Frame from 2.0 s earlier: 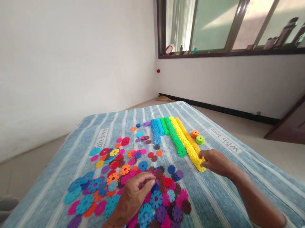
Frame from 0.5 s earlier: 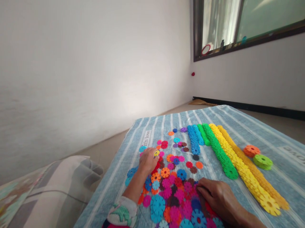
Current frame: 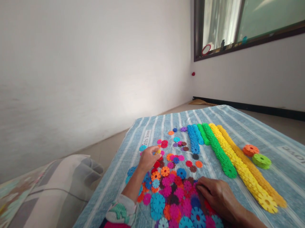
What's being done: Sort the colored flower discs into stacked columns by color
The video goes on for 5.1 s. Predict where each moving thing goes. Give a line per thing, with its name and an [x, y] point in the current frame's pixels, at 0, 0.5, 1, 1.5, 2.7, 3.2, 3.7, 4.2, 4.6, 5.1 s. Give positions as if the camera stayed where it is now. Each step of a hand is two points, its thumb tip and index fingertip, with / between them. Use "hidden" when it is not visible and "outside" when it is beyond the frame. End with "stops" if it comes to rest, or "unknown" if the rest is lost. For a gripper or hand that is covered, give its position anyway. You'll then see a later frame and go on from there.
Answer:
yellow flower disc: [158, 151] [186, 190] [234, 192] [269, 200] [270, 207] stops
golden yellow flower disc: [146, 159] [146, 159] [146, 159] [146, 159] [146, 159] [146, 159] [144, 162] [145, 160] [146, 161] [153, 159]
left hand: [160, 155]/[161, 149] [184, 184]/[183, 181] [192, 190]/[194, 195] [192, 191]/[193, 195] [136, 165]/[138, 166] [141, 163]/[144, 162] [146, 163]/[144, 163] [146, 162]/[147, 159] [146, 162]/[149, 156] [153, 162]/[156, 157]
right hand: [199, 185]/[201, 194] [193, 193]/[189, 188] [238, 194]/[238, 201] [273, 198]/[275, 208] [199, 188]/[197, 193] stops

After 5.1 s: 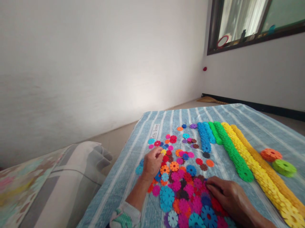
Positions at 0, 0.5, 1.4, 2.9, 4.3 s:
golden yellow flower disc: [163, 152] [206, 188] [215, 176] [214, 169] outside
orange flower disc: [174, 167] [174, 167] hidden [175, 159] [176, 160]
left hand: [162, 154]/[165, 150] [203, 189]/[210, 192] [170, 160]/[174, 160] [174, 156]/[175, 153] [175, 156]/[176, 153]
right hand: [208, 185]/[205, 188] [209, 192]/[204, 192] [215, 178]/[214, 181] [213, 170]/[213, 177] outside

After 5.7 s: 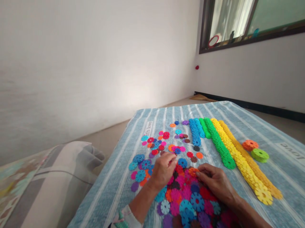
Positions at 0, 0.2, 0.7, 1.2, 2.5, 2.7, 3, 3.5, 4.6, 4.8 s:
orange flower disc: [193, 171] [193, 171] [193, 172] [192, 171] [191, 171] [191, 171] [192, 167] [192, 167] [192, 163] [191, 169]
orange flower disc: hidden [160, 167] [162, 169] [161, 169] [170, 147] [166, 145] [174, 149] [191, 162] [192, 161] [192, 168]
left hand: [174, 162]/[177, 162] [158, 161]/[160, 162] [159, 171]/[159, 171] [160, 168]/[160, 167] [169, 148]/[167, 147] [165, 146]/[163, 146] [174, 149]/[171, 150] [192, 164]/[187, 164] [195, 162]/[189, 171] [197, 164]/[190, 173]
right hand: [196, 173]/[195, 177] [197, 171]/[197, 176] [196, 173]/[196, 177] [196, 172]/[197, 179] [196, 171]/[196, 177] [196, 171]/[196, 177] [196, 168]/[196, 174] [196, 166]/[196, 167] [192, 170]/[190, 157] [192, 170]/[191, 167]

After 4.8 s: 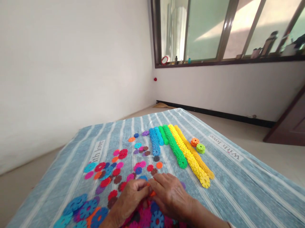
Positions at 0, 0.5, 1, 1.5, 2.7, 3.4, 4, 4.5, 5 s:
orange flower disc: [152, 193] [178, 161] [193, 141] [193, 141] [192, 141] [195, 144] stops
orange flower disc: [152, 191] [177, 160] [193, 140] [193, 140] [192, 140] [194, 142] stops
left hand: [155, 185]/[150, 199] [157, 190]/[151, 200] [153, 185]/[149, 196] [153, 186]/[149, 196] [153, 189]/[149, 196] [153, 188]/[149, 195] [141, 179]/[138, 189] [120, 154]/[121, 155] [134, 144]/[136, 144]
right hand: [152, 195]/[151, 190] [154, 199]/[150, 195] [196, 144]/[194, 143] [197, 143]/[195, 141] [195, 145]/[191, 142] [192, 136]/[191, 131] [155, 180]/[157, 189] [154, 186]/[155, 194] [154, 185]/[155, 194]

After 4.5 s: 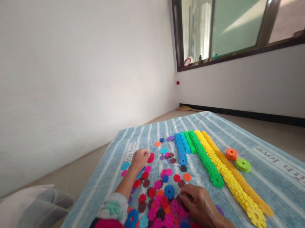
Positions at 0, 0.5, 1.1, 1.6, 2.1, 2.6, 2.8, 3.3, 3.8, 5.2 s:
orange flower disc: [157, 144] hidden hidden hidden hidden [238, 151] [233, 149] [231, 151] [234, 154] [234, 154]
left hand: [149, 154]/[150, 155] [161, 146]/[162, 146] [172, 207]/[171, 196] outside/[183, 214] outside/[187, 213] [179, 220]/[181, 212] [179, 220]/[181, 213] [180, 227]/[183, 219] outside/[183, 222] [159, 210]/[159, 200]
right hand: [182, 196]/[184, 205] [182, 195]/[184, 205] [179, 214]/[173, 198] outside/[174, 221] outside [239, 155]/[234, 150] [235, 153]/[229, 145] [233, 152]/[228, 144] [194, 197]/[188, 193] [190, 208]/[188, 211]

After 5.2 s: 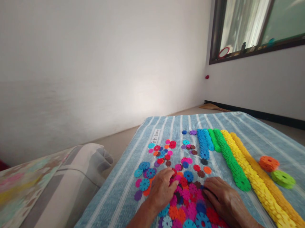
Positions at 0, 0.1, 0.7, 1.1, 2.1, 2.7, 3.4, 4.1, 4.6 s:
light blue flower disc: [186, 142] [186, 142] [186, 142] [186, 142] [186, 137] [204, 149] [172, 174] [194, 196] [197, 194]
left hand: [177, 181]/[177, 175] [177, 181]/[178, 177] [176, 178]/[179, 179] [179, 157]/[181, 158] [187, 135]/[186, 136] [200, 146]/[202, 149] [169, 172]/[171, 172] [190, 192]/[195, 194] [173, 174]/[177, 175]
right hand: [206, 190]/[203, 193] [205, 189]/[203, 192] [205, 187]/[205, 193] [204, 186]/[204, 192] [205, 185]/[206, 190] [206, 184]/[207, 190] [207, 186]/[208, 192] [201, 197]/[195, 192] [202, 194]/[198, 195]

